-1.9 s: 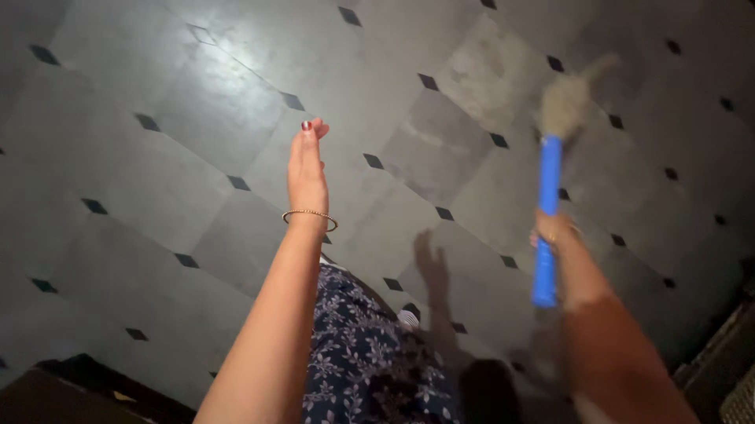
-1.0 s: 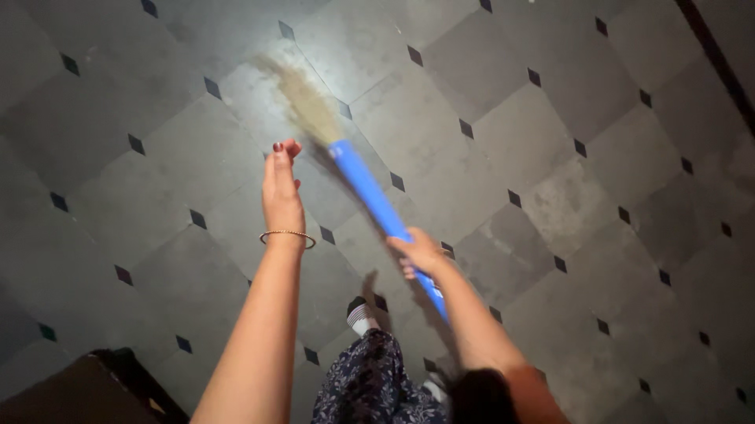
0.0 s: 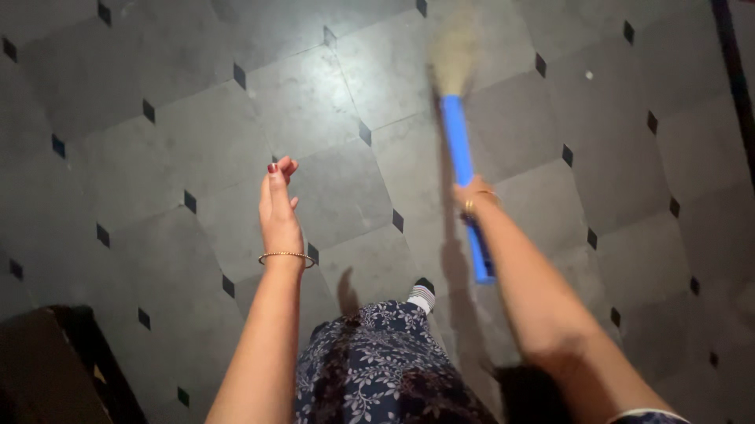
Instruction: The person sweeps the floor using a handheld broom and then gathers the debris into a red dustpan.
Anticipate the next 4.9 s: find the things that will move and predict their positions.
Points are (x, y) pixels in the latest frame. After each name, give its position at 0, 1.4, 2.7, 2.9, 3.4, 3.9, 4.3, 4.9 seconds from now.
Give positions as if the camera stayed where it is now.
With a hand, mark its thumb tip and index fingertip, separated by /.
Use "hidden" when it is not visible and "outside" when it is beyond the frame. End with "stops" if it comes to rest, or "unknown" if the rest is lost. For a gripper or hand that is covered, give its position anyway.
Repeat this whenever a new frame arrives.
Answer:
grass broom with blue handle: (457, 132) (312, 193) (245, 118) (182, 141) outside outside outside outside
left hand: (271, 170)/(288, 160) (243, 109)/(266, 108) (13, 99)/(66, 98) (19, 112)/(67, 110) outside outside outside outside
right hand: (459, 190)/(465, 199) (338, 256)/(348, 246) (281, 173)/(293, 175) (229, 186)/(239, 182) (498, 43)/(503, 48) (392, 36)/(400, 36) (316, 38)/(326, 36) outside

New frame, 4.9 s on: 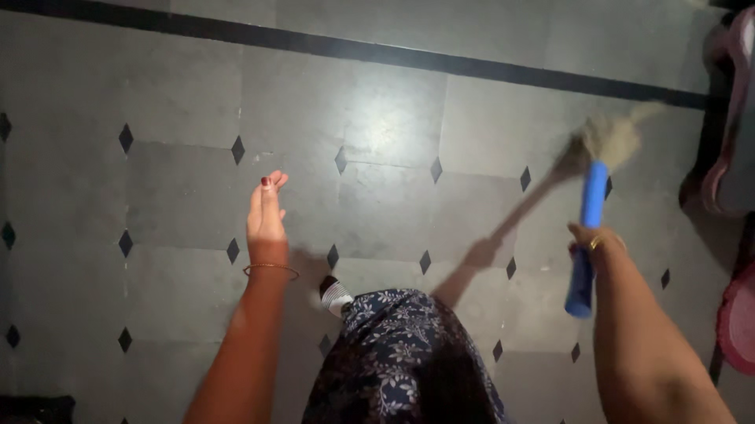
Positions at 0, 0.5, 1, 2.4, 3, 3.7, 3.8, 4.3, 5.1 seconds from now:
grass broom with blue handle: (595, 191) (291, 103) (389, 128) (282, 112) (298, 389) (229, 105) (213, 85) (155, 348) (68, 102)
left hand: (262, 182)/(276, 171) (146, 189)/(174, 174) (28, 271)/(67, 246) (124, 412)/(146, 365) outside outside outside outside outside
right hand: (567, 224)/(573, 244) (319, 173)/(332, 165) (393, 201)/(407, 201) (345, 130)/(363, 117) (330, 373)/(331, 343) (286, 128)/(298, 116) (264, 116)/(283, 110) (183, 338)/(185, 313) (131, 133)/(133, 110)

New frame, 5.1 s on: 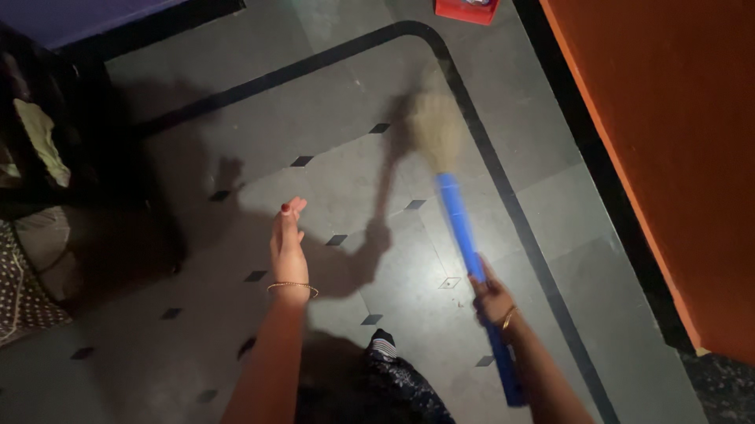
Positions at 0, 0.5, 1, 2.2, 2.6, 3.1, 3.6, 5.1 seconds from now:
grass broom with blue handle: (458, 218) (345, 235) (439, 180) (312, 159) (198, 136) (407, 108) (336, 180) (451, 193)
left hand: (280, 209)/(297, 197) (232, 200)/(254, 191) (126, 148)/(164, 146) (53, 77)/(113, 85) (59, 75)/(110, 83) (151, 15)/(191, 38) outside/(328, 16) (396, 3)/(404, 32)
right hand: (468, 276)/(475, 256) (384, 289)/(386, 275) (435, 235)/(447, 217) (324, 216)/(336, 194) (224, 168)/(234, 152) (406, 140)/(419, 134) (370, 254)/(374, 231) (406, 226)/(435, 240)

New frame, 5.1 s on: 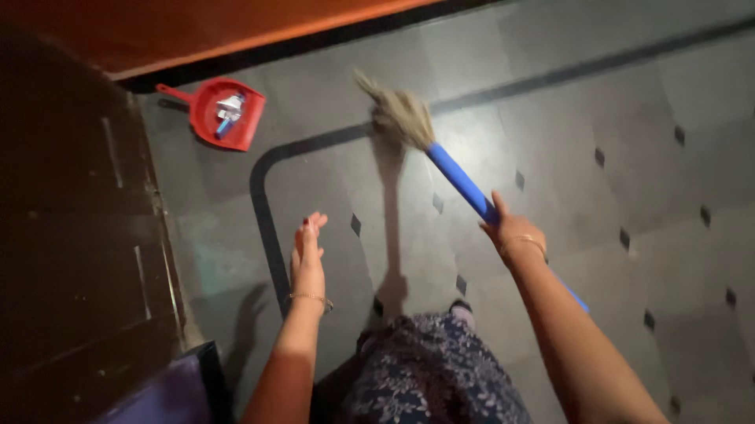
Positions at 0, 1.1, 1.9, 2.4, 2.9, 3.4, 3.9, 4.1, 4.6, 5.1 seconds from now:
grass broom with blue handle: (457, 175) (448, 185) (586, 276) (384, 207) (601, 211) (543, 148) (365, 164) (415, 171) (556, 298) (403, 241)
left hand: (306, 223)/(317, 211) (302, 151)/(309, 147) (333, 104)/(339, 106) (346, 111)/(350, 112) (338, 129)/(342, 128) (324, 106)/(331, 106) (293, 104)/(303, 101) (293, 121)/(303, 116) (357, 162)/(364, 156) (406, 163)/(406, 155)
right hand: (488, 226)/(502, 198) (445, 229)/(463, 208) (581, 337)/(596, 311) (406, 266)/(413, 233) (587, 254)/(594, 256) (535, 189)/(546, 187) (386, 211)/(394, 186) (440, 229)/(451, 207) (551, 359)/(564, 345) (411, 290)/(425, 268)

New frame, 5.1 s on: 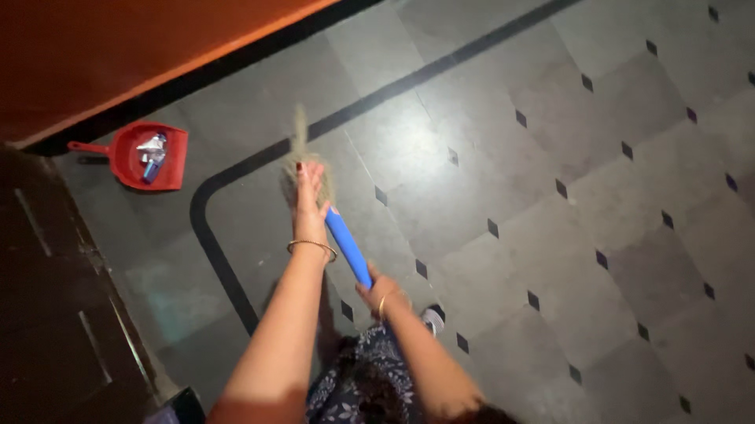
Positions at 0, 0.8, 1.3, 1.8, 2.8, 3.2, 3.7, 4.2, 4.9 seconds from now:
grass broom with blue handle: (346, 240) (589, 246) (391, 173) (461, 166) (260, 180) (431, 223) (283, 240) (479, 248) (294, 191)
left hand: (298, 168)/(310, 159) (301, 124)/(311, 122) unknown
right hand: (361, 286)/(373, 262) (576, 280)/(584, 282) (415, 219)/(422, 199) (460, 213)/(469, 213) (293, 223)/(303, 203) (431, 269)/(438, 270) (302, 289)/(310, 275) (475, 306)/(484, 299) (310, 239)/(327, 224)

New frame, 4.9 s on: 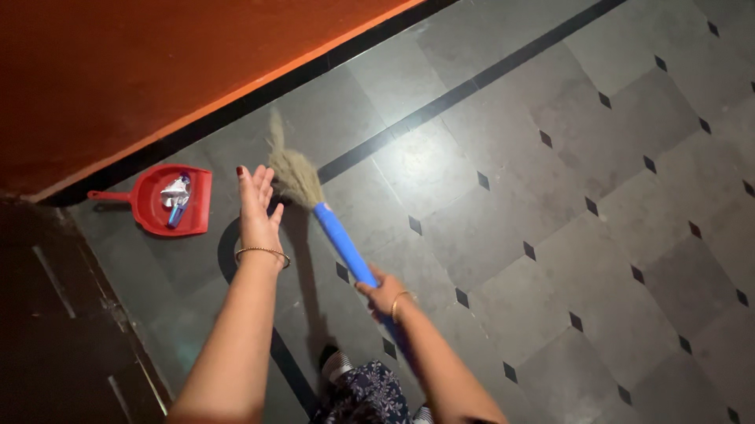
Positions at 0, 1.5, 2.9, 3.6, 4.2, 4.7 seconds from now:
grass broom with blue handle: (337, 236) (322, 197) (495, 222) (550, 225) (564, 209) (674, 245)
left hand: (239, 171)/(261, 164) (209, 266)/(225, 250) (263, 290)/(281, 267) (354, 238)/(355, 225) (443, 180)/(429, 177) (452, 133)/(439, 136)
right hand: (361, 287)/(372, 267) (364, 236)/(362, 206) (510, 283)/(517, 269) (553, 273)/(560, 263) (585, 268)/(588, 247) (665, 278)/(672, 278)

